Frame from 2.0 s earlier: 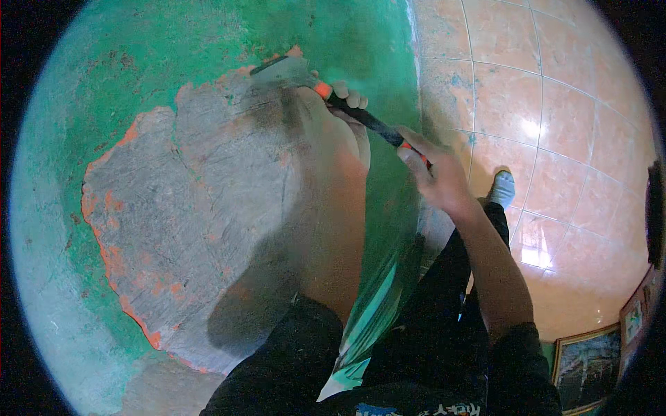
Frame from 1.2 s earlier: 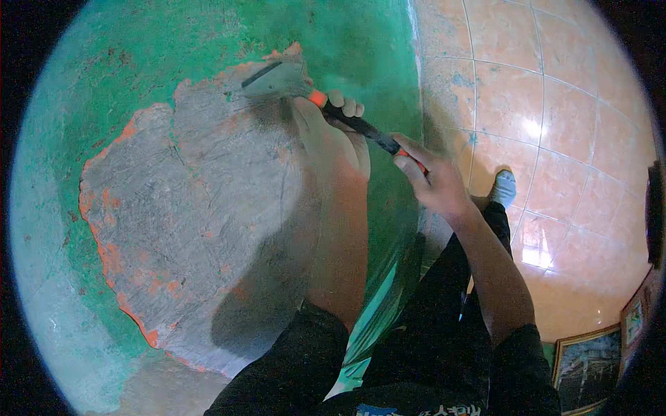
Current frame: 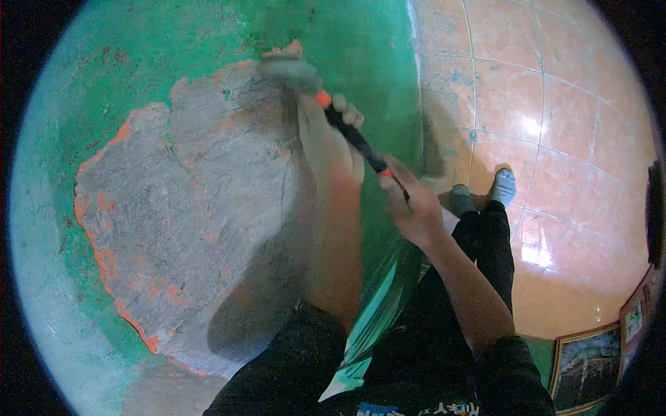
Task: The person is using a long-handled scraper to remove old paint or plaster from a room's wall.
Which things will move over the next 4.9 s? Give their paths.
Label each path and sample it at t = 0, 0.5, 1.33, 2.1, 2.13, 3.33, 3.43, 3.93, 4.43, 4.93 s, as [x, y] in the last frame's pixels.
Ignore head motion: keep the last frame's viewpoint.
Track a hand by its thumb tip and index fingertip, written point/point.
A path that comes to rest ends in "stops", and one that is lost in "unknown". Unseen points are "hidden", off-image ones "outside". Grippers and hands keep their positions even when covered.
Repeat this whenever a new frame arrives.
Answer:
long-handled paint scraper with black and orange grip: [337, 120] [337, 116] [333, 98] [332, 109] [330, 107] [334, 104] [338, 115] [340, 124] stops
left hand: [307, 100]/[325, 92] [303, 86]/[323, 83] [299, 75]/[320, 71] [298, 78]/[318, 72] [297, 79]/[317, 72] [305, 81]/[322, 79] [308, 89]/[324, 86] [312, 95]/[325, 96] [305, 98]/[323, 91] [308, 96]/[323, 89]
right hand: [385, 185]/[388, 159] [378, 180]/[382, 159] [383, 166]/[385, 149] [377, 167]/[380, 147] [375, 167]/[378, 146] [374, 175]/[379, 158] [376, 184]/[380, 164] [380, 186]/[382, 169] [383, 186]/[387, 165] [381, 185]/[385, 165]

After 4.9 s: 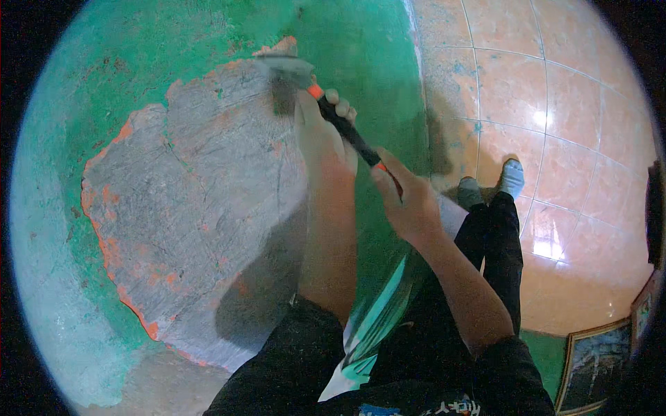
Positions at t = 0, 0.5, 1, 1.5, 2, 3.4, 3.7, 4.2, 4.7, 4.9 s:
long-handled paint scraper with black and orange grip: [331, 113] [332, 105] [329, 99] [326, 93] [302, 121] [307, 111] [307, 103] [318, 111] [325, 110] [327, 102]
left hand: [299, 90]/[315, 83] [297, 85]/[317, 80] [298, 78]/[315, 72] [288, 74]/[310, 69] [262, 106]/[285, 99] [267, 94]/[293, 86] [269, 91]/[294, 81] [278, 92]/[298, 84] [290, 105]/[310, 97] [299, 108]/[318, 101]
right hand: [377, 175]/[381, 154] [383, 165]/[387, 147] [379, 160]/[383, 143] [380, 159]/[383, 140] [375, 186]/[370, 155] [378, 176]/[375, 144] [378, 169]/[373, 139] [387, 170]/[382, 138] [393, 164]/[387, 135] [397, 160]/[389, 129]

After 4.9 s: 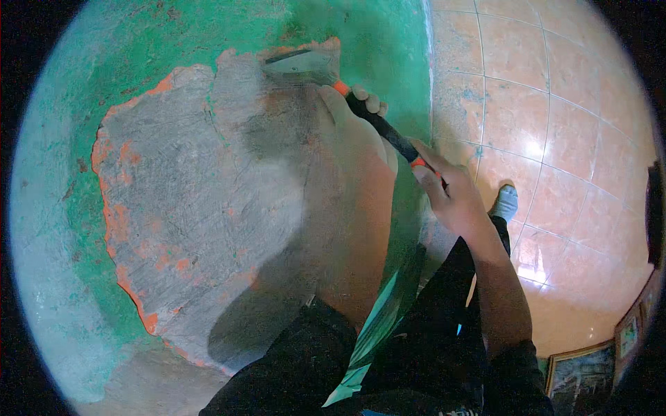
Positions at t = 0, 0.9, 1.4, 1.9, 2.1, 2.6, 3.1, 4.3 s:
long-handled paint scraper with black and orange grip: [360, 108] [359, 117] [393, 205] [457, 341] [466, 370] hidden hidden hidden
left hand: [332, 109]/[350, 106] [360, 143]/[375, 142] [377, 188]/[395, 187] [428, 323]/[460, 310] [417, 354]/[471, 331] unknown
right hand: [418, 172]/[414, 142] [420, 177]/[415, 145] [445, 267]/[445, 235] [484, 387]/[493, 356] [495, 411]/[508, 377] unknown

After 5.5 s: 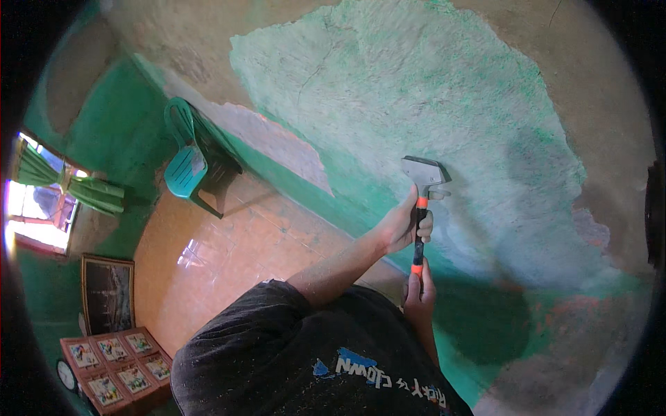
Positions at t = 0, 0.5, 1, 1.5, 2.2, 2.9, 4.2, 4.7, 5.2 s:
right hand: [414, 277]/[417, 261] [404, 279]/[411, 262] [407, 278]/[410, 265] [407, 277]/[410, 263] [405, 275]/[407, 260] [403, 271]/[399, 264] [397, 269]/[395, 257] stops

